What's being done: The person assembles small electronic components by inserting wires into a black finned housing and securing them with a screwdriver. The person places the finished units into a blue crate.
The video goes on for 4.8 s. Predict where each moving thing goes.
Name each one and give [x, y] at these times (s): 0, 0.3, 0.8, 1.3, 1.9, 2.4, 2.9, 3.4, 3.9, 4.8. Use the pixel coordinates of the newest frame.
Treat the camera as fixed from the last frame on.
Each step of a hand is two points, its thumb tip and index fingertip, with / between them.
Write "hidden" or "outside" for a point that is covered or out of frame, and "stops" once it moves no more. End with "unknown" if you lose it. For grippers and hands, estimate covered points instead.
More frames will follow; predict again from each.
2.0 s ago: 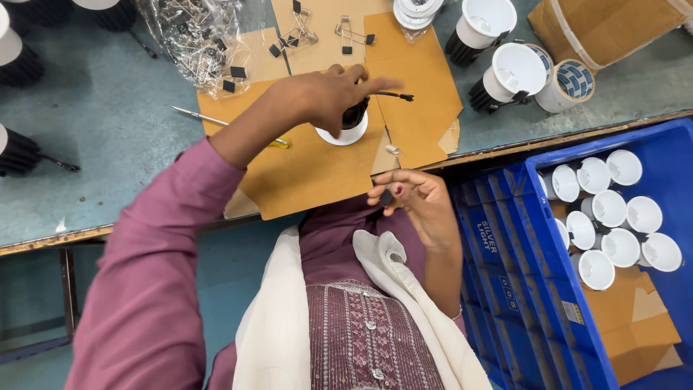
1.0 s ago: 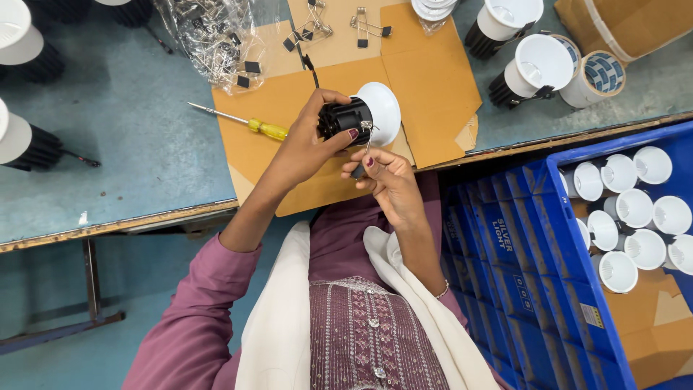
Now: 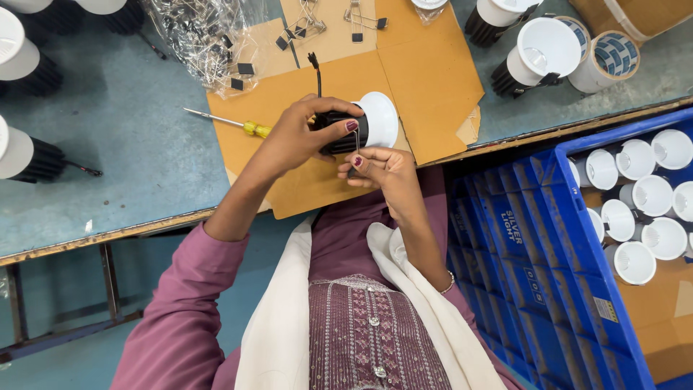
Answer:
wire spring clip with black tip: [356, 148] [358, 151] [373, 143] [368, 145] [371, 144] [371, 140] [369, 135] [370, 138] [375, 131] [357, 152]
left hand: [352, 126]/[356, 114] [352, 131]/[357, 119] [356, 137]/[362, 122] [355, 136]/[360, 121] [358, 143]/[360, 128] [357, 141]/[362, 125] [356, 142]/[360, 127] [357, 151]/[364, 132] [351, 121]/[352, 88] [180, 69]/[227, 98]
right hand: [356, 157]/[347, 158] [358, 159]/[351, 160] [376, 157]/[381, 120] [361, 152]/[367, 110] [374, 157]/[365, 116] [379, 139]/[368, 123] [376, 139]/[365, 121] [383, 142]/[369, 125] [377, 140]/[381, 113] [356, 157]/[360, 164]

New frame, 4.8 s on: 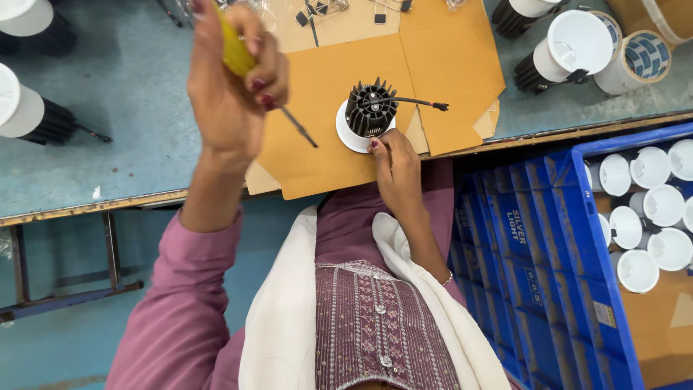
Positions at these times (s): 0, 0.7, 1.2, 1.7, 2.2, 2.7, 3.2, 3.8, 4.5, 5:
white downlight with black finned housing: [367, 116] [377, 122] [380, 128] [384, 134] [382, 131] [385, 134] [386, 135] [376, 132] [400, 120] [497, 38]
yellow-handled screwdriver: [260, 85] [386, 73] [406, 107] [390, 81] [393, 73] [407, 85] [403, 89] [413, 64] [320, 74] [264, 120]
wire spring clip with black tip: [376, 135] [379, 135] [380, 142] [382, 148] [384, 147] [384, 144] [378, 145] [378, 146] [420, 138] [512, 63]
left hand: [208, 28]/[252, 66] [365, 26]/[384, 83] [408, 85]/[385, 128] [380, 40]/[376, 97] [385, 18]/[375, 87] [406, 40]/[387, 101] [398, 48]/[385, 105] [471, 67]/[420, 71] [344, 57]/[328, 80] [285, 95]/[279, 125]
right hand: [375, 140]/[377, 148] [377, 139]/[380, 148] [372, 153]/[376, 154] [388, 151]/[381, 160] [395, 148]/[384, 159] [386, 148]/[386, 154] [369, 153]/[382, 159] [372, 155]/[384, 160] [395, 135]/[409, 111] [533, 40]/[486, 19]

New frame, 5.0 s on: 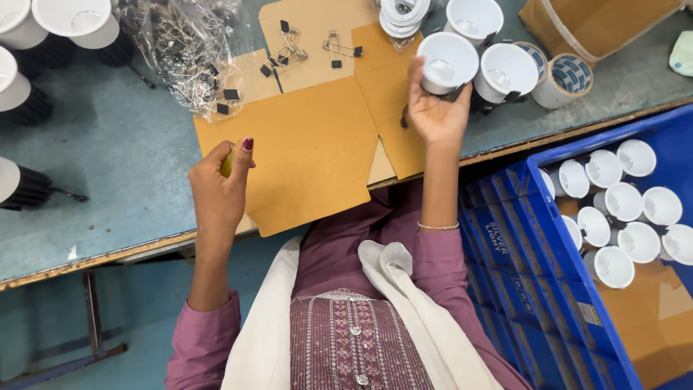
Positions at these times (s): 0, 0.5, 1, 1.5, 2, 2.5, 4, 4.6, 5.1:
white downlight with black finned housing: [16, 184] [16, 184] [16, 184] outside [264, 153] [300, 156] [308, 159] [318, 158] [318, 161]
yellow-handled screwdriver: [228, 165] [218, 152] [358, 107] [357, 89] [384, 90] stops
wire spring clip with black tip: [335, 51] [335, 51] [335, 51] [335, 51] [335, 50] [393, 113] [371, 153] [335, 177] [327, 181]
left hand: [248, 140]/[246, 167] [199, 119]/[251, 142] [84, 181]/outside [39, 189]/outside [253, 177]/[237, 138] [331, 145]/[326, 107] [331, 167]/[316, 93] [309, 185]/[311, 146] [313, 162]/[317, 150]
right hand: [470, 70]/[428, 56] [334, 158]/[324, 152] [389, 132]/[393, 138] [373, 117]/[373, 95] [339, 47]/[347, 50] [385, 97]/[387, 92] [362, 164]/[353, 162] [339, 181]/[325, 190] [324, 187]/[311, 196]

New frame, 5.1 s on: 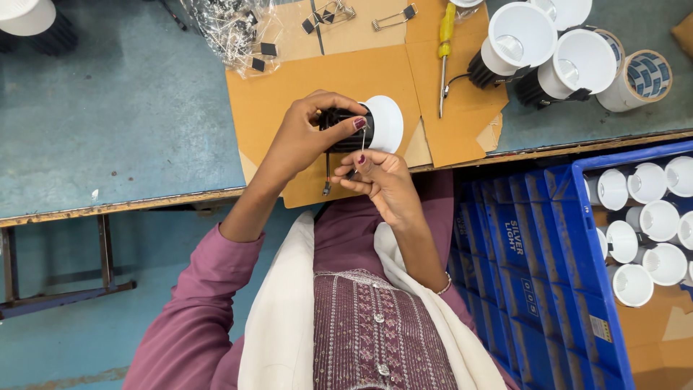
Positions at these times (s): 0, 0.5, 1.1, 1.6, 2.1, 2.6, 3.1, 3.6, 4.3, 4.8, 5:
white downlight with black finned housing: [363, 126] [366, 129] [371, 129] [373, 128] [375, 133] [376, 125] [362, 119] [360, 116] [358, 119] [366, 122] [377, 124]
yellow-handled screwdriver: [445, 57] [445, 57] [445, 57] [445, 57] [445, 57] [445, 57] [441, 69] [449, 46] [351, 67] [366, 62] [376, 68]
wire spring clip with black tip: [362, 149] [373, 144] [384, 138] [382, 136] [382, 137] [391, 143] [364, 135] [365, 134] [363, 137] [366, 138] [370, 138]
left hand: [358, 125]/[362, 114] [358, 130]/[362, 119] [365, 134]/[370, 119] [366, 137]/[373, 122] [368, 143]/[377, 126] [382, 122]/[391, 77] [454, 50]/[442, 42] [459, 38]/[458, 33] [352, 0]/[354, 28] [391, 35]/[390, 49] [403, 56]/[397, 68]
right hand: [363, 155]/[347, 162] [373, 156]/[370, 156] [380, 150]/[377, 105] [384, 143]/[377, 108] [387, 141]/[379, 113] [381, 146]/[396, 142] [352, 140]/[374, 150] [353, 142]/[370, 150] [352, 143]/[369, 152] [356, 143]/[370, 152] [364, 141]/[374, 151]

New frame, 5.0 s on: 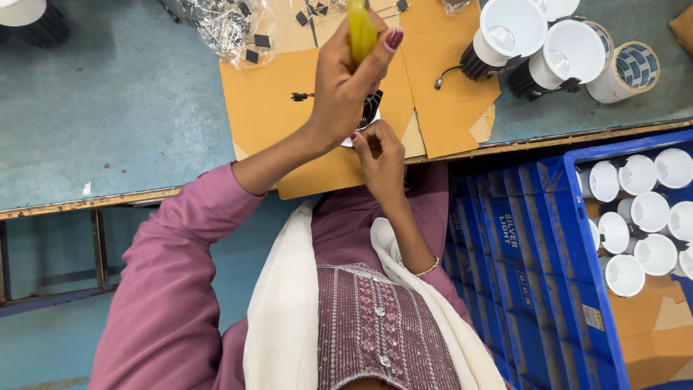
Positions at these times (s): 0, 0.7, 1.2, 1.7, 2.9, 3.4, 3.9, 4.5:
white downlight with black finned housing: [366, 114] [371, 119] [368, 117] [372, 117] [336, 103] [365, 131] [385, 139] [364, 89]
yellow-handled screwdriver: [363, 52] [384, 48] [371, 44] [381, 46] [393, 26] hidden hidden [205, 89]
left hand: [390, 38]/[385, 53] [412, 33]/[398, 56] [398, 27]/[380, 57] [401, 25]/[388, 54] [413, 46]/[417, 37] [454, 49]/[446, 31] [483, 82]/[480, 58] [229, 93]/[212, 75]
right hand: [354, 131]/[364, 142] [379, 126]/[375, 140] [374, 124]/[378, 136] [358, 130]/[376, 137] [359, 132]/[364, 121] [285, 136]/[287, 115] [288, 111]/[285, 81] [415, 38]/[402, 22]

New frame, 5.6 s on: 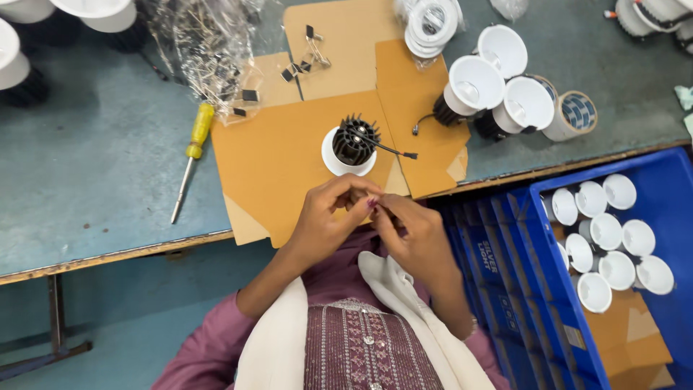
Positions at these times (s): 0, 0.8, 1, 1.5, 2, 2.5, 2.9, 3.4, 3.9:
white downlight with black finned housing: [352, 146] [352, 146] [352, 146] [352, 146] [352, 146] [347, 140] [351, 145] [349, 146] [334, 162]
wire spring clip with black tip: [375, 206] [369, 209] [369, 208] [367, 217] [365, 210] [368, 206] [368, 206] [375, 195] [341, 183]
left hand: [368, 200]/[372, 190] [368, 193]/[367, 194] [374, 191]/[363, 179] [372, 199]/[372, 185] [366, 193]/[373, 158] [347, 156]/[365, 109] [347, 153]/[403, 123] [339, 167]/[350, 129] [322, 188]/[330, 152]
right hand: [380, 209]/[382, 198] [373, 213]/[368, 205] [370, 216]/[362, 208] [372, 210]/[357, 211] [368, 214]/[352, 211] [373, 214]/[357, 215] [373, 213]/[357, 214] [381, 203]/[363, 205] [350, 189]/[333, 197]

